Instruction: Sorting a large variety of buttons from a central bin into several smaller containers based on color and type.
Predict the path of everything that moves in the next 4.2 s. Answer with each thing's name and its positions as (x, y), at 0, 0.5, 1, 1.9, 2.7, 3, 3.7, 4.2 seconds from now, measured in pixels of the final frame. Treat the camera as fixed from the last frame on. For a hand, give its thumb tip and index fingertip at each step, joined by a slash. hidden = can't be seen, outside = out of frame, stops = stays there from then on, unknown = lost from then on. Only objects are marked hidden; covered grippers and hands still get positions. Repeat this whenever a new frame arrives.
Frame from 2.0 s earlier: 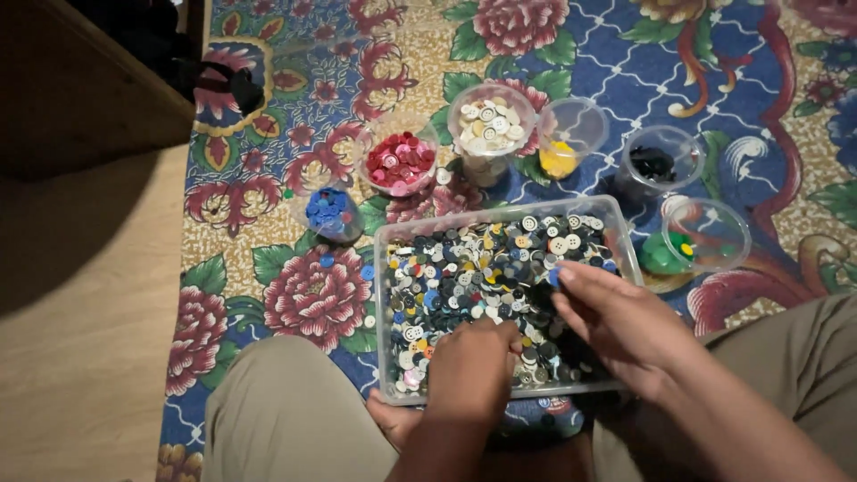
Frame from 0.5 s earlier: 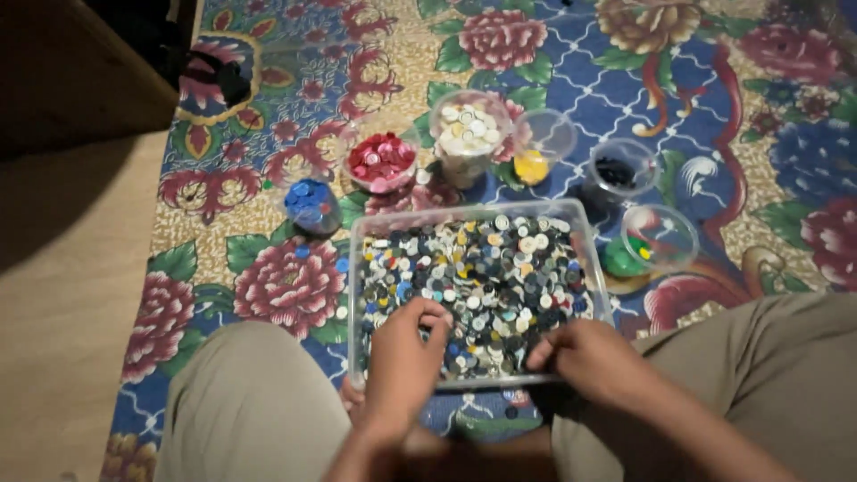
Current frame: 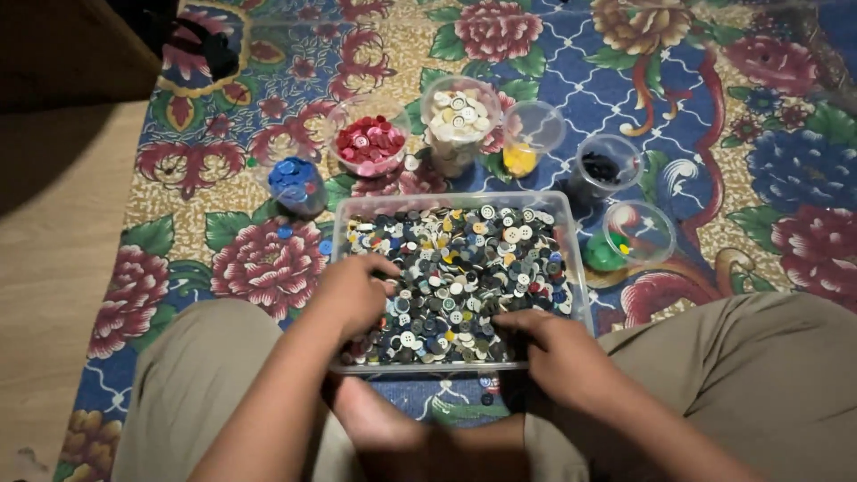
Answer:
blue button: hidden hidden hidden (385, 279) hidden hidden (353, 288) (363, 286)
left hand: (386, 291)/(397, 279) (367, 288)/(372, 263) (357, 285)/(357, 268) (388, 293)/(379, 286) (356, 305)/(362, 293) (330, 303)/(338, 292) (345, 303)/(351, 291) (354, 298)/(357, 287)
right hand: (541, 351)/(499, 325) (511, 339)/(479, 325) (429, 354)/(430, 351) (469, 300)/(459, 288) (407, 352)/(400, 336) (423, 359)/(421, 352) (402, 299)/(399, 291) (395, 303)/(388, 296)

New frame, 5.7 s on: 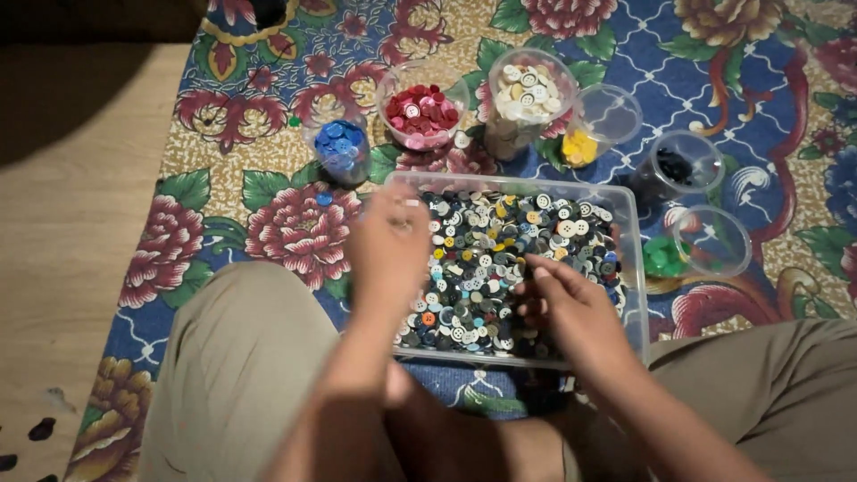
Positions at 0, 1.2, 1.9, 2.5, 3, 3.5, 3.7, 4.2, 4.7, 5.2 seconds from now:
left hand: (414, 210)/(408, 196) (472, 264)/(462, 219) (475, 303)/(470, 259) (463, 295)/(469, 265) (524, 235)/(482, 191) (506, 272)/(500, 253) (493, 272)/(495, 268) (480, 287)/(485, 283) (516, 291)/(522, 293) (511, 314)/(514, 303)
right hand: (541, 274)/(528, 261) (521, 301)/(496, 278) (575, 256)/(562, 232) (559, 304)/(515, 291) (570, 257)/(571, 232) (555, 281)/(518, 254) (587, 244)/(576, 236) (544, 237)/(547, 247) (555, 304)/(545, 287) (550, 327)/(539, 314)

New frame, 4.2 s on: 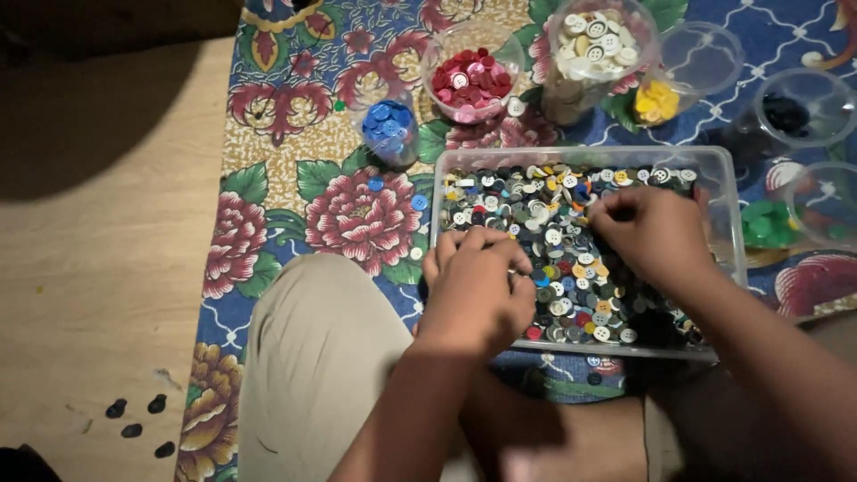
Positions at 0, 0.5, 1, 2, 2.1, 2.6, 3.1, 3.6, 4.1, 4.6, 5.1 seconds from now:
dark blue button: hidden hidden (579, 309) hidden hidden (553, 303) (596, 288) (592, 268) (502, 207) hidden hidden
left hand: (517, 286)/(524, 279) (561, 285)/(568, 287) (557, 311)/(559, 298) (567, 309)/(565, 303) (567, 319)/(565, 311) (548, 313)/(549, 303) (591, 299)/(585, 303) (595, 279)/(590, 267) (499, 212)/(485, 201) (429, 109)/(390, 107) (505, 295)/(529, 267)
right hand: (596, 214)/(601, 225) (610, 295)/(597, 276) (605, 320)/(592, 305) (685, 283)/(677, 265) (659, 297)/(665, 275) (625, 244)/(622, 224) (648, 269)/(644, 272) (614, 277)/(590, 274) (595, 252)/(598, 243) (645, 248)/(642, 236) (635, 269)/(635, 261)

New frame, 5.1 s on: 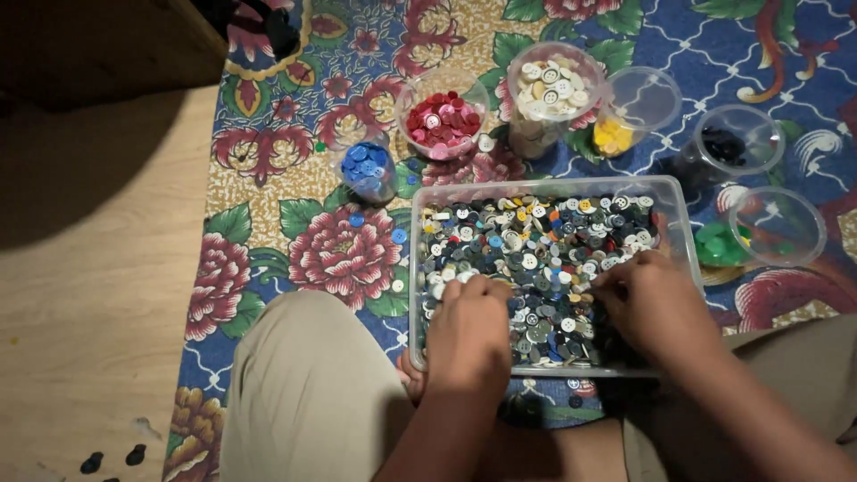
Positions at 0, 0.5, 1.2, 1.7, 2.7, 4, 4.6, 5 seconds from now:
left hand: (485, 325)/(506, 297) (493, 327)/(506, 309) (523, 301)/(535, 286) (551, 339)/(547, 342) (412, 211)/(416, 222) (488, 325)/(490, 325) (541, 329)/(522, 296) (524, 348)/(505, 320)
right hand: (606, 296)/(606, 288) (591, 269)/(592, 269) (650, 274)/(628, 278) (665, 284)/(633, 287) (614, 315)/(585, 298) (526, 194)/(507, 208) (690, 278)/(652, 262) (574, 330)/(547, 288)

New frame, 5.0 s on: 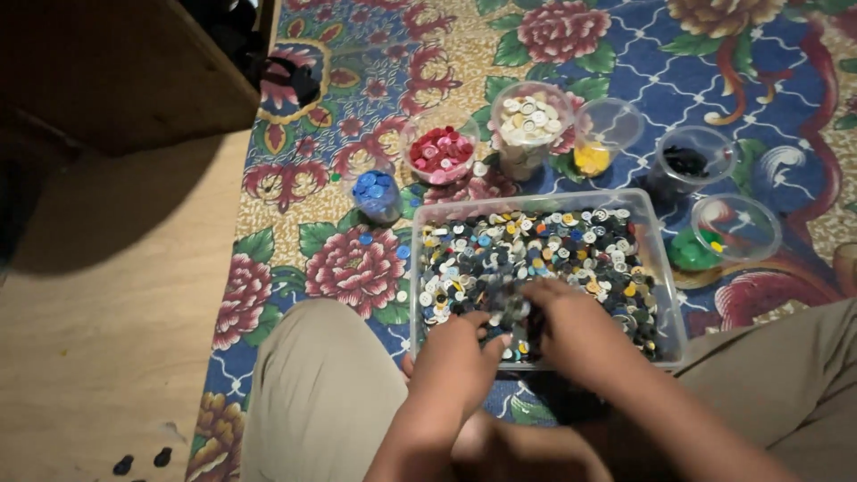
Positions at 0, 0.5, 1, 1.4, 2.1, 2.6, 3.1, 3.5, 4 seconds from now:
left hand: (500, 344)/(485, 321) (464, 285)/(444, 255) (446, 290)/(444, 256) (473, 315)/(478, 274) (481, 278)/(482, 266) (509, 299)/(513, 303) (549, 261)/(540, 263) (549, 262)/(527, 265) (481, 291)/(483, 286)
right hand: (548, 329)/(524, 292) (577, 298)/(559, 247) (595, 320)/(568, 282) (579, 265)/(577, 254) (602, 287)/(591, 274) (597, 284)/(588, 271) (598, 282)/(583, 271) (595, 281)/(583, 269) (597, 289)/(585, 277)

